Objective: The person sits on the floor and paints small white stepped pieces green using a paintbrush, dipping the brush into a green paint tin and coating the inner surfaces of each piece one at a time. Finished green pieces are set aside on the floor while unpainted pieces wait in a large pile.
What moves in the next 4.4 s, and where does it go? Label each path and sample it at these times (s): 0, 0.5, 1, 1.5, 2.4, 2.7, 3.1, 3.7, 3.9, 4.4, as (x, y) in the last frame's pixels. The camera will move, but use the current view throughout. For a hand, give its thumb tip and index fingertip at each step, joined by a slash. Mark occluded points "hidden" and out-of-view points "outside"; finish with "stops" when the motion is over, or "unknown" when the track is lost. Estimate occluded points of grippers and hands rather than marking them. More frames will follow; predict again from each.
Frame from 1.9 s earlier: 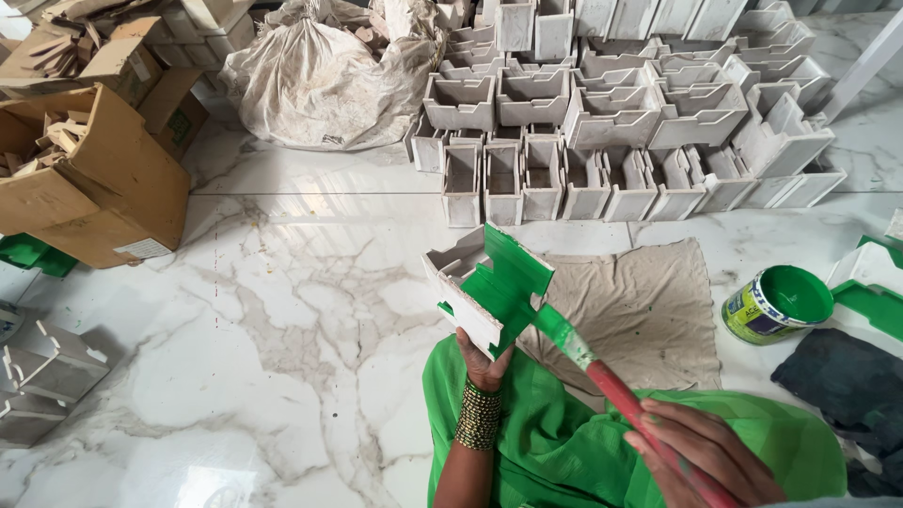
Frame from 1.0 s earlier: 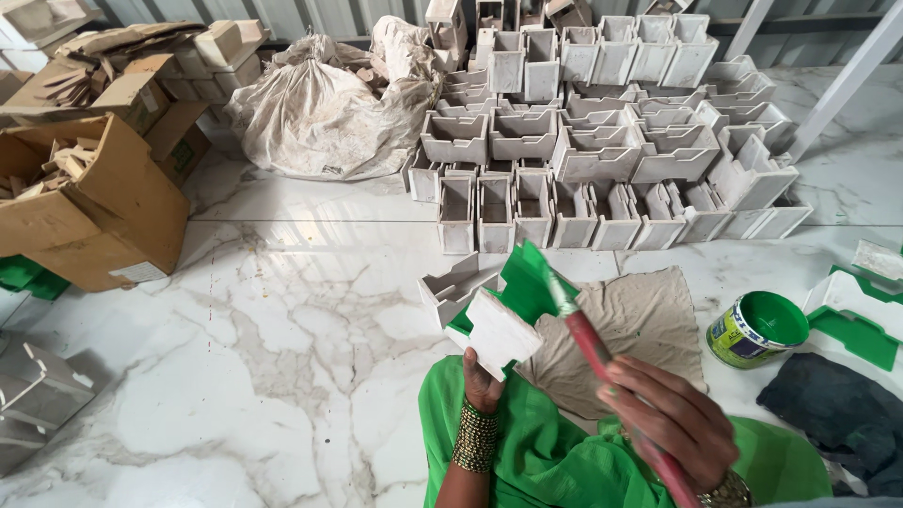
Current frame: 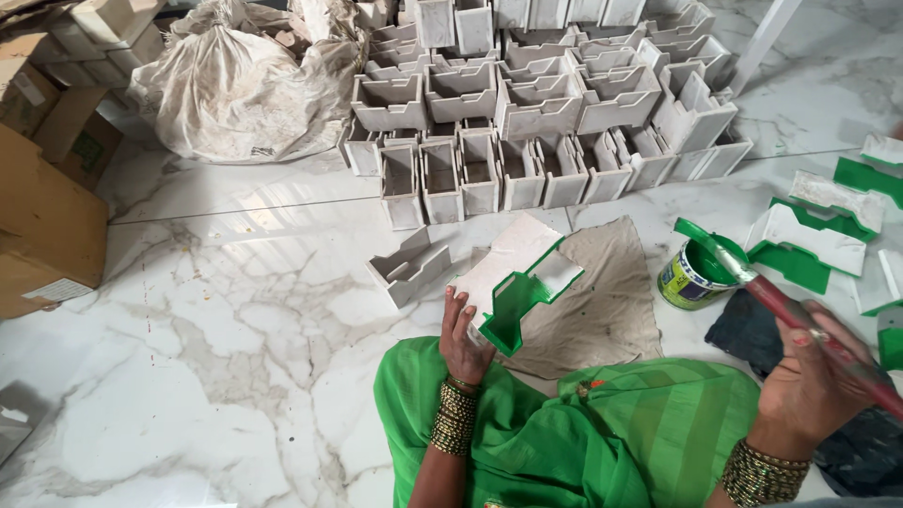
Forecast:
white and green stepped holder: (516, 281) (507, 285) (508, 292) (506, 294) (504, 296) (506, 293) (506, 290) (507, 290) (510, 290) (522, 281)
red-handled paintbrush: (793, 313) (828, 306) (781, 284) (747, 265) (777, 284) (795, 300) (776, 309) (768, 318) (772, 319) (784, 316)
left hand: (501, 323)/(470, 307) (486, 337)/(465, 308) (488, 335)/(464, 311) (488, 341)/(464, 314) (483, 343)/(465, 313) (483, 339)/(466, 310) (480, 337)/(468, 307) (486, 336)/(470, 305) (490, 337)/(471, 304) (500, 328)/(484, 299)
right hand: (796, 333)/(821, 323) (829, 303)/(845, 294) (755, 279)/(773, 274) (721, 265)/(738, 259) (752, 275)/(774, 271) (773, 288)/(796, 285) (760, 292)/(784, 288) (761, 307)/(772, 302) stops

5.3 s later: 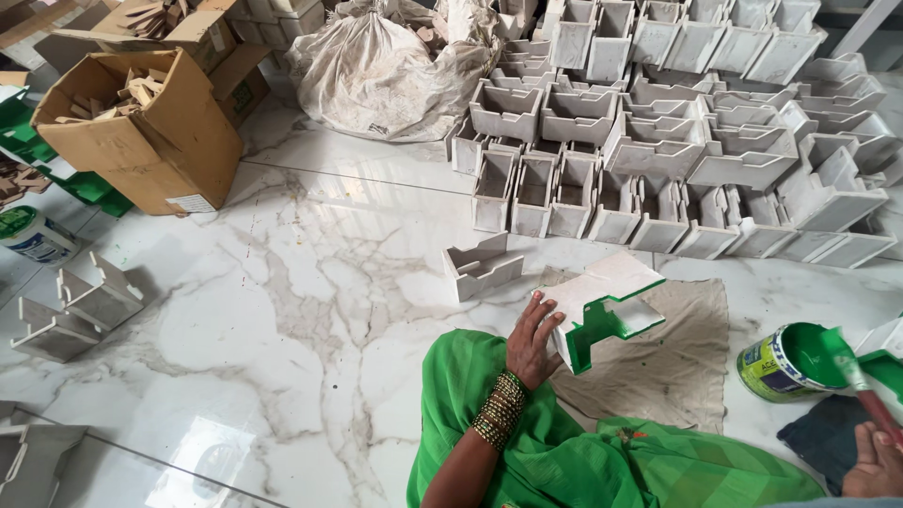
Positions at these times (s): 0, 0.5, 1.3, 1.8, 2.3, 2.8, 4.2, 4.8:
white and green stepped holder: (598, 308) (599, 305) (596, 305) (601, 303) (596, 298) (580, 281) (566, 284) (568, 284)
red-handled paintbrush: (875, 406) (878, 411) (862, 409) (859, 410) (865, 415) (889, 450) (650, 347) (665, 355)
left hand: (569, 348)/(559, 314) (570, 348)/(562, 312) (571, 346)/(558, 311) (572, 345)/(559, 311) (566, 340)/(549, 307) (548, 328)/(532, 305) (538, 332)/(529, 313) (540, 335)/(532, 315)
right hand: (867, 422)/(889, 404) (901, 419)/outside (888, 414)/(901, 398) (818, 418)/(812, 414) outside outside (621, 328)/(634, 317) (634, 334)/(649, 323)

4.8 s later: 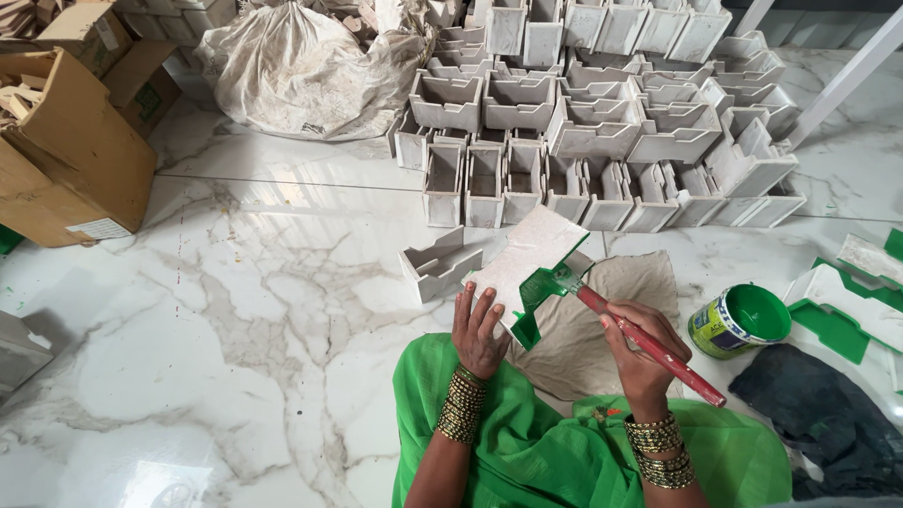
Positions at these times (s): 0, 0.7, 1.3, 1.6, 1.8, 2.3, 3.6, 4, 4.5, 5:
red-handled paintbrush: (631, 332) (624, 321) (648, 341) (612, 309) (670, 354) (615, 304) (621, 300) (663, 313) (649, 302) (628, 321)
right hand: (599, 315)/(613, 303) (589, 303)/(601, 291) (615, 326)/(628, 315) (586, 301)/(596, 289) (632, 336)/(643, 325) (586, 293)/(595, 279) (596, 293)/(605, 282) (630, 303)/(645, 291) (624, 298)/(636, 286) (617, 315)/(605, 307)

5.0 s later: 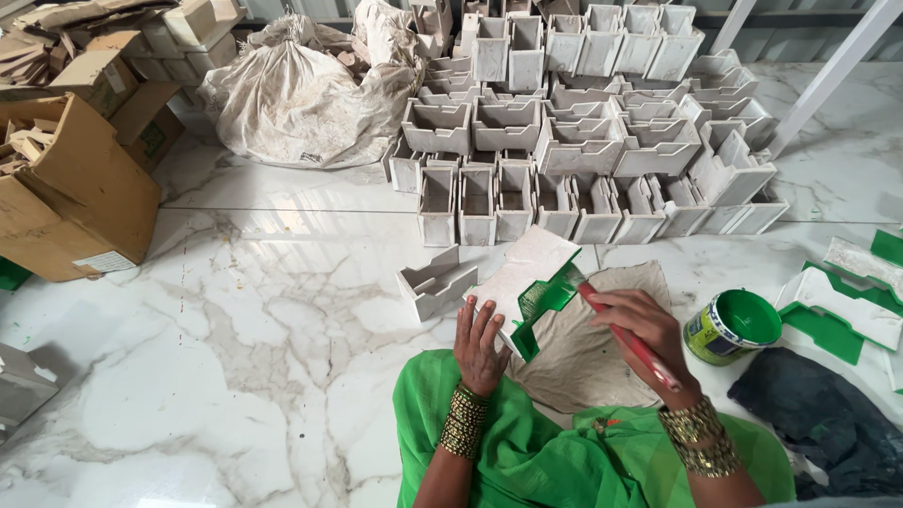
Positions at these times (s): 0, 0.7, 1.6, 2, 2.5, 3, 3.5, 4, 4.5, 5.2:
red-handled paintbrush: (621, 329) (648, 325) (654, 323) (636, 315) (680, 320) (699, 325) (694, 330) (677, 335) (669, 316) (650, 303)
right hand: (610, 324)/(597, 316) (652, 335)/(638, 332) (654, 331)/(637, 328) (629, 317)/(619, 318) (659, 326)/(674, 308) (670, 326)/(688, 312) (661, 331)/(677, 315) (645, 336)/(660, 324) (638, 313)/(655, 300) (629, 304)/(641, 291)

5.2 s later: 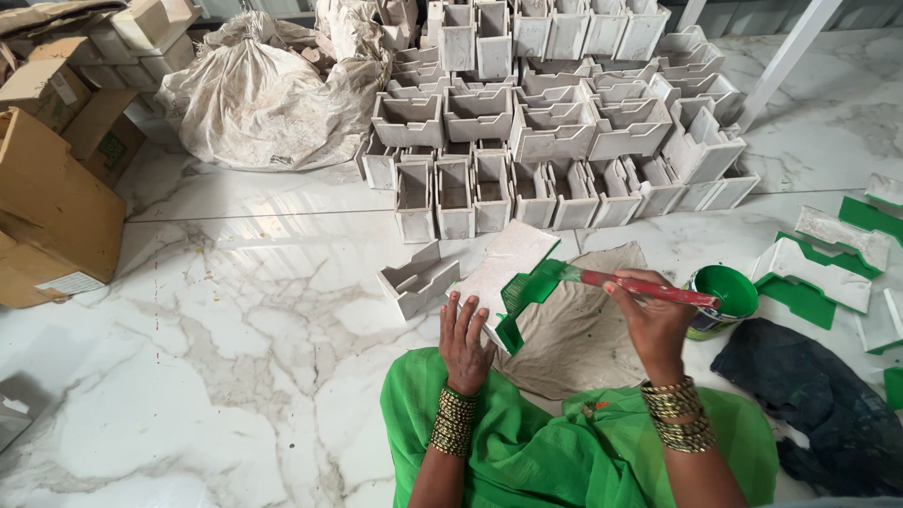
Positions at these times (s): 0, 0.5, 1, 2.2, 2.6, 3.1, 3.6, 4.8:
white and green stepped holder: (508, 285) (505, 283) (510, 286) (507, 283) (507, 284) (505, 283) (492, 293) (490, 295)
red-handled paintbrush: (631, 285) (638, 291) (612, 283) (679, 314) (655, 313) (658, 318) (772, 305) (798, 352)
left hand: (492, 332)/(483, 310) (493, 327)/(477, 309) (494, 331)/(482, 310) (492, 329)/(480, 310) (491, 332)/(481, 312) (489, 332)/(479, 313) (483, 340)/(464, 321) (480, 337)/(460, 320)
right hand: (611, 287)/(621, 274) (624, 294)/(625, 287) (597, 284)/(591, 285) (657, 315)/(677, 300) (633, 310)/(651, 301) (636, 318)/(650, 306) (746, 299)/(762, 295) (780, 344)/(807, 345)

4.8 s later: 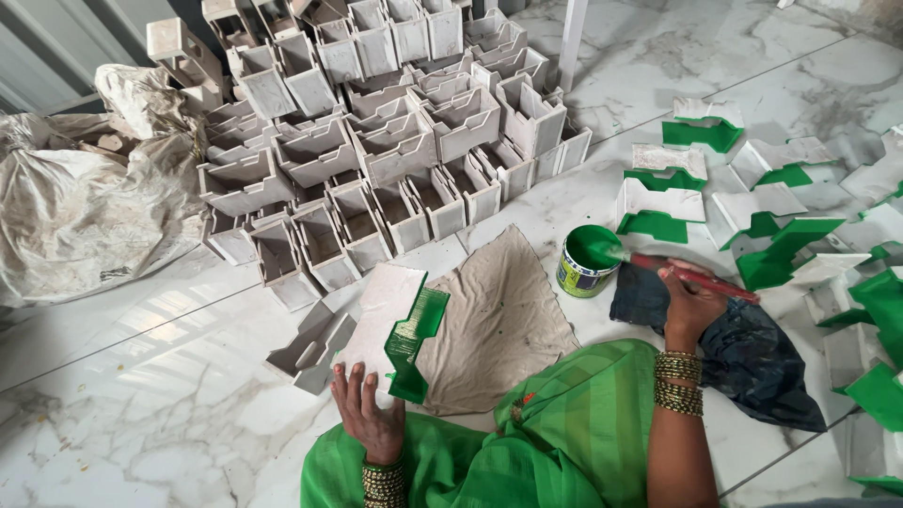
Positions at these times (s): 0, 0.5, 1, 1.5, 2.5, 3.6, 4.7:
white and green stepped holder: (394, 333) (403, 328) (406, 328) (407, 329) (406, 326) (410, 325) (391, 328)
red-handled paintbrush: (673, 271) (613, 285) (552, 303) (540, 304) (521, 300) (506, 292) (588, 307)
left hand: (401, 378)/(370, 374) (407, 377)/(384, 370) (409, 376)/(387, 370) (409, 377)/(388, 371) (410, 377)/(388, 368) (411, 376)/(389, 368) (402, 371)/(356, 370)
right hand: (658, 270)/(677, 262) (600, 290)/(619, 275) (535, 309)/(544, 293) (526, 312)/(534, 297) (503, 305)/(508, 292) (486, 298)/(492, 286) (563, 312)/(579, 298)

